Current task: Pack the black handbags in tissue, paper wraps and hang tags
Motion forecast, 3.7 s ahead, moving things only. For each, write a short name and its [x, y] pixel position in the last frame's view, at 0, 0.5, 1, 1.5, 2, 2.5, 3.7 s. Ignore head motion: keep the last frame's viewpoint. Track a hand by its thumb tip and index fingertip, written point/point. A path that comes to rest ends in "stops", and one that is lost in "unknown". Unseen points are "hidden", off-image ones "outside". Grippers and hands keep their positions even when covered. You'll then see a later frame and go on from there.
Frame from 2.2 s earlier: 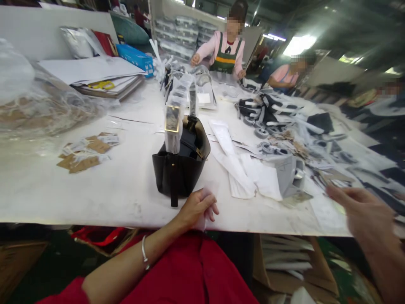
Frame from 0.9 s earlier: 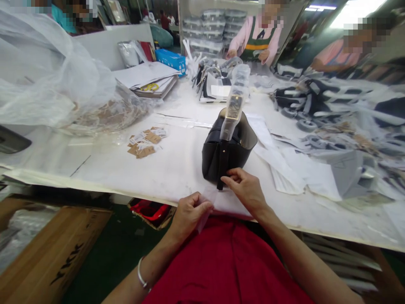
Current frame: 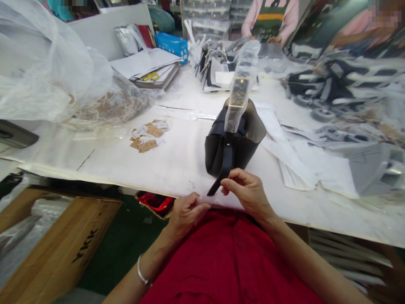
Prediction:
black handbag with wrapped handle: [233, 142] [234, 143] [234, 139] [232, 133] [232, 134] [233, 132] [233, 140]
small clear plastic sleeve: [206, 201] [219, 209] [221, 165] [222, 171] [223, 175] [223, 175] [230, 174]
left hand: [207, 204]/[201, 211] [222, 190]/[216, 192] [213, 153]/[212, 158] [216, 152]/[216, 162] [219, 151]/[218, 159] [224, 152]/[223, 153] [220, 196]/[224, 195]
right hand: [221, 180]/[225, 183] [234, 174]/[225, 173] [246, 170]/[236, 171] [224, 152]/[226, 160] [224, 148]/[228, 160] [224, 146]/[230, 158] [228, 143]/[231, 155]

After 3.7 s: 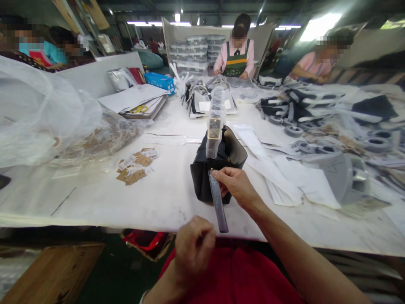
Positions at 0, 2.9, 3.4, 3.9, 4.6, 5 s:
black handbag with wrapped handle: [218, 166] [220, 171] [230, 171] [228, 171] stops
small clear plastic sleeve: [218, 203] [202, 183] [210, 191] [211, 191] [214, 200] [213, 201]
left hand: [211, 229]/[214, 227] [214, 187]/[209, 194] [214, 193]/[211, 205] [208, 191]/[213, 206] [210, 194]/[218, 212] [212, 200]/[216, 213]
right hand: [213, 171]/[218, 182] [377, 213]/[378, 221] [217, 206]/[225, 213] [211, 187]/[224, 196] [209, 194]/[218, 200] [223, 199]/[207, 201]

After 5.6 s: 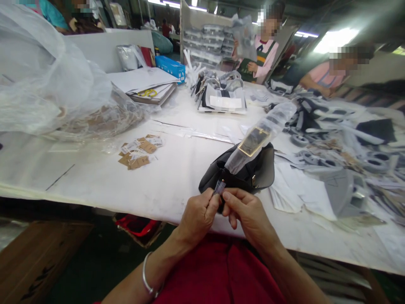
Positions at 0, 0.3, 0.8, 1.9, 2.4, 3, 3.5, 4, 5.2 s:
black handbag with wrapped handle: [238, 171] [238, 171] [238, 171] [238, 173] [239, 172] [235, 175] [233, 167] [222, 158] [223, 156]
small clear plastic sleeve: [218, 191] [216, 190] [216, 189] [217, 194] [213, 198] [231, 101] stops
left hand: [218, 195]/[217, 207] [214, 192]/[218, 206] [215, 192]/[220, 206] [219, 200]/[221, 215] [218, 207]/[218, 212] [234, 256]/[243, 254] [222, 206]/[217, 191] [209, 159]/[205, 155] [196, 186]/[191, 175]
right hand: [227, 193]/[220, 196] [223, 195]/[220, 200] [233, 194]/[227, 199] [221, 197]/[215, 204] [216, 199]/[202, 200] [278, 158]/[280, 139] [260, 160]/[257, 157] [220, 198]/[222, 187] [308, 173]/[306, 175]

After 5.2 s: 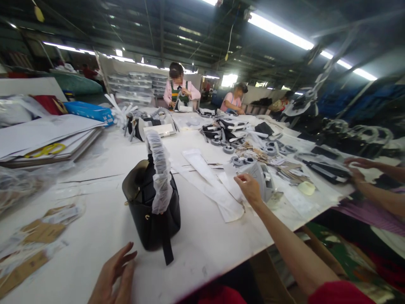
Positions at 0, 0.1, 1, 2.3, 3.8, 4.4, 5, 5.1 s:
black handbag with wrapped handle: [152, 205] [152, 205] [152, 205] [149, 205] [149, 197] [146, 197] stops
small clear plastic sleeve: [230, 177] [225, 182] outside outside [154, 257] [153, 253] [154, 263] [155, 257]
right hand: [235, 179]/[236, 180] [231, 184]/[233, 187] [169, 269]/[174, 274] [157, 274]/[160, 274] [157, 222]/[161, 225] [153, 224]/[163, 228] [150, 222]/[163, 227] [150, 220]/[164, 226]

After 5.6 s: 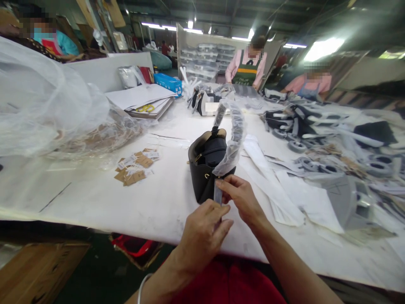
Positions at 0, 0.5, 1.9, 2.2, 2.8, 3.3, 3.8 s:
small clear plastic sleeve: [218, 196] [215, 190] [217, 186] [216, 186] [220, 188] [217, 193] [216, 195]
left hand: [219, 211]/[225, 201] [222, 188]/[219, 197] [226, 194]/[219, 194] [226, 195]/[218, 194] [222, 192]/[220, 200] [221, 193]/[218, 206] [216, 192]/[220, 203]
right hand: [217, 180]/[223, 190] [220, 180]/[224, 191] [381, 212]/[382, 219] outside/[403, 225] [346, 225]/[345, 232] [220, 191]/[231, 196] [223, 195]/[227, 196]

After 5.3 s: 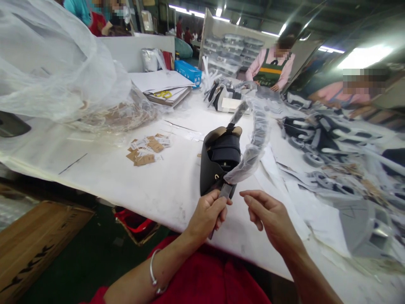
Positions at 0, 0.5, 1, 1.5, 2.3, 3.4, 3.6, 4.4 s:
small clear plastic sleeve: [224, 193] [222, 190] [217, 190] [219, 186] [218, 190] [216, 204] [223, 203] [224, 199]
left hand: [227, 196]/[229, 204] [222, 196]/[223, 203] [215, 194]/[217, 199] [215, 194]/[216, 201] [216, 192]/[220, 204] [222, 196]/[224, 208] [233, 217]/[233, 227] [202, 155]/[200, 150]
right hand: [243, 197]/[237, 194] [229, 197]/[220, 195] [222, 194]/[231, 207] [219, 190]/[222, 199] [224, 190]/[229, 199] [216, 186]/[215, 196] [220, 186]/[220, 192] [236, 198]/[238, 182]

